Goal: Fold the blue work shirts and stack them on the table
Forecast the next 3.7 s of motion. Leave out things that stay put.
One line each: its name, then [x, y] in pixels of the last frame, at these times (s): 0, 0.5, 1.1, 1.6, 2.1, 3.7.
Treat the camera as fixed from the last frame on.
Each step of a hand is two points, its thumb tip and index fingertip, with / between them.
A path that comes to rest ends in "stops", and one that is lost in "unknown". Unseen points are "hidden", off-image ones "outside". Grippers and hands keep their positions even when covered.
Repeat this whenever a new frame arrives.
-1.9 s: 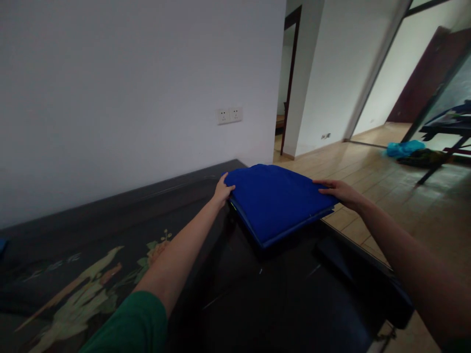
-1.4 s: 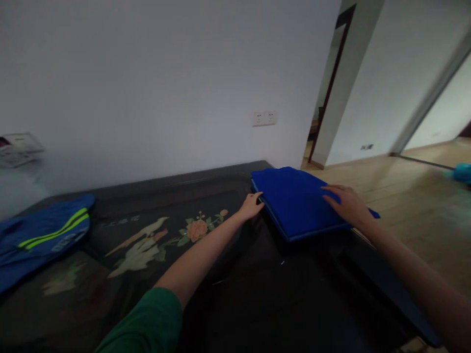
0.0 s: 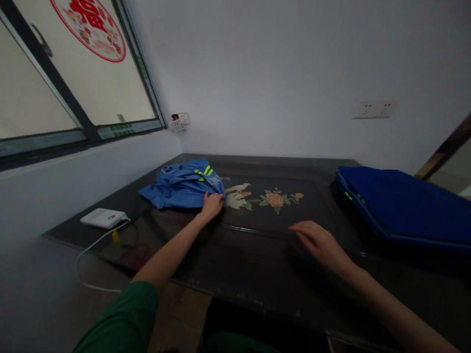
blue work shirt with neon stripes: [185, 185] [244, 229] [266, 253] [277, 272] [289, 283] [274, 296]
left hand: [222, 201]/[225, 200] [333, 287]/[336, 279] [212, 207]/[222, 196] [222, 252]/[230, 245] [213, 245]/[224, 244] unknown
right hand: [299, 233]/[289, 231] [298, 223]/[292, 219] [311, 231]/[301, 221] [298, 277]/[290, 259] [328, 287]/[316, 271] [304, 253]/[293, 243]

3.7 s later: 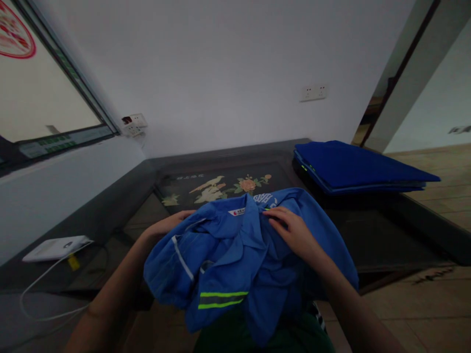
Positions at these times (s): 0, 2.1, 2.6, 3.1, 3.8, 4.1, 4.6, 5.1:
blue work shirt with neon stripes: [247, 260] hidden hidden [236, 148] [231, 181] stops

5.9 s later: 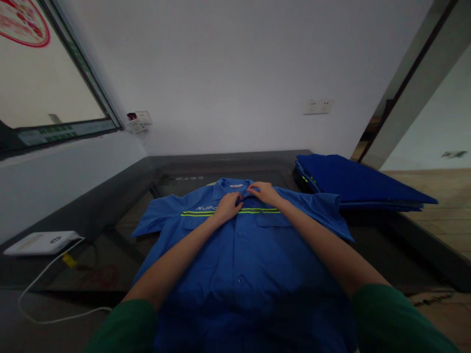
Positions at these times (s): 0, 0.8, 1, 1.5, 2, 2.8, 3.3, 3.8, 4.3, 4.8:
blue work shirt with neon stripes: [240, 267] [240, 238] [239, 236] [241, 237] [241, 239] [242, 240] [241, 241] stops
left hand: [242, 204]/[243, 200] [225, 179]/[222, 178] [222, 181]/[224, 178] [219, 178]/[222, 177] [219, 180]/[223, 178] [221, 171]/[223, 170] [227, 184]/[228, 178] [221, 182]/[223, 177] [225, 183]/[226, 175] [236, 202]/[239, 196]
right hand: [250, 190]/[248, 189] [251, 181]/[252, 179] [250, 181]/[250, 178] [255, 176]/[250, 174] [256, 179]/[251, 177] [254, 169]/[254, 170] [245, 184]/[245, 177] [254, 176]/[253, 175] [250, 179]/[248, 177] [240, 198]/[241, 199]

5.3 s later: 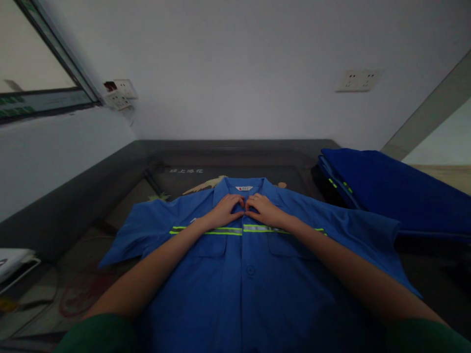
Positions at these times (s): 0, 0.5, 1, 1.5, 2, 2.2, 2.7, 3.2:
blue work shirt with neon stripes: [249, 269] [249, 269] [249, 268] [249, 270] [251, 294] [251, 293] [248, 296] [246, 290]
left hand: [243, 214]/[244, 208] [241, 219]/[247, 211] [238, 214]/[247, 200] [193, 197]/[198, 187] [132, 222]/[127, 220] [123, 218]/[123, 217] [105, 208]/[97, 195] [121, 227]/[118, 213]
right hand: [245, 213]/[245, 213] [248, 219]/[245, 216] [246, 217]/[243, 217] [240, 223]/[234, 212] [211, 212]/[212, 198] [211, 213]/[209, 200] [211, 212]/[209, 201] [206, 208]/[204, 198]

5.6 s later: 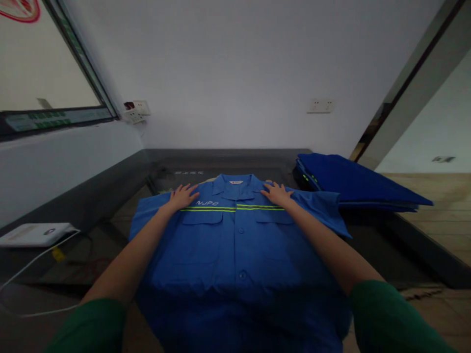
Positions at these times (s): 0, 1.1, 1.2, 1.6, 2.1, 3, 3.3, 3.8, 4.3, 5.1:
blue work shirt with neon stripes: [241, 263] [215, 245] [214, 246] [207, 247] [207, 245] [205, 241] [205, 241] [204, 243] [204, 241] [221, 242]
left hand: [200, 194]/[198, 188] [198, 178]/[195, 172] [215, 178]/[216, 173] [270, 186]/[269, 181] [270, 186]/[270, 181] [277, 187]/[274, 181] [275, 187]/[273, 180] [275, 188]/[272, 182] [273, 186]/[272, 179] [91, 290]/[101, 271]
right hand: [261, 191]/[264, 185] [275, 181]/[275, 177] [287, 185]/[288, 181] [295, 186]/[295, 187] [295, 183]/[294, 182] [294, 202]/[296, 195] [295, 201]/[296, 194] [290, 206]/[288, 201] [289, 207]/[288, 201] [330, 279]/[333, 297]

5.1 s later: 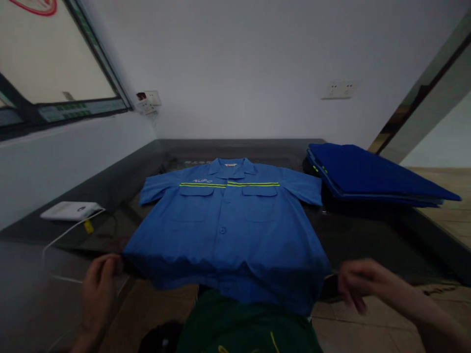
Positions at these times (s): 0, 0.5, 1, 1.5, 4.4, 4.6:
blue work shirt with neon stripes: [227, 226] [228, 230] [229, 235] [235, 237] [242, 231] [242, 232]
left hand: [116, 257]/[123, 243] [146, 281]/[151, 274] unknown
right hand: [331, 264]/[332, 282] [309, 295]/[303, 294] [333, 287]/[325, 280] [324, 309]/[321, 314] [231, 175]/[232, 167] unknown

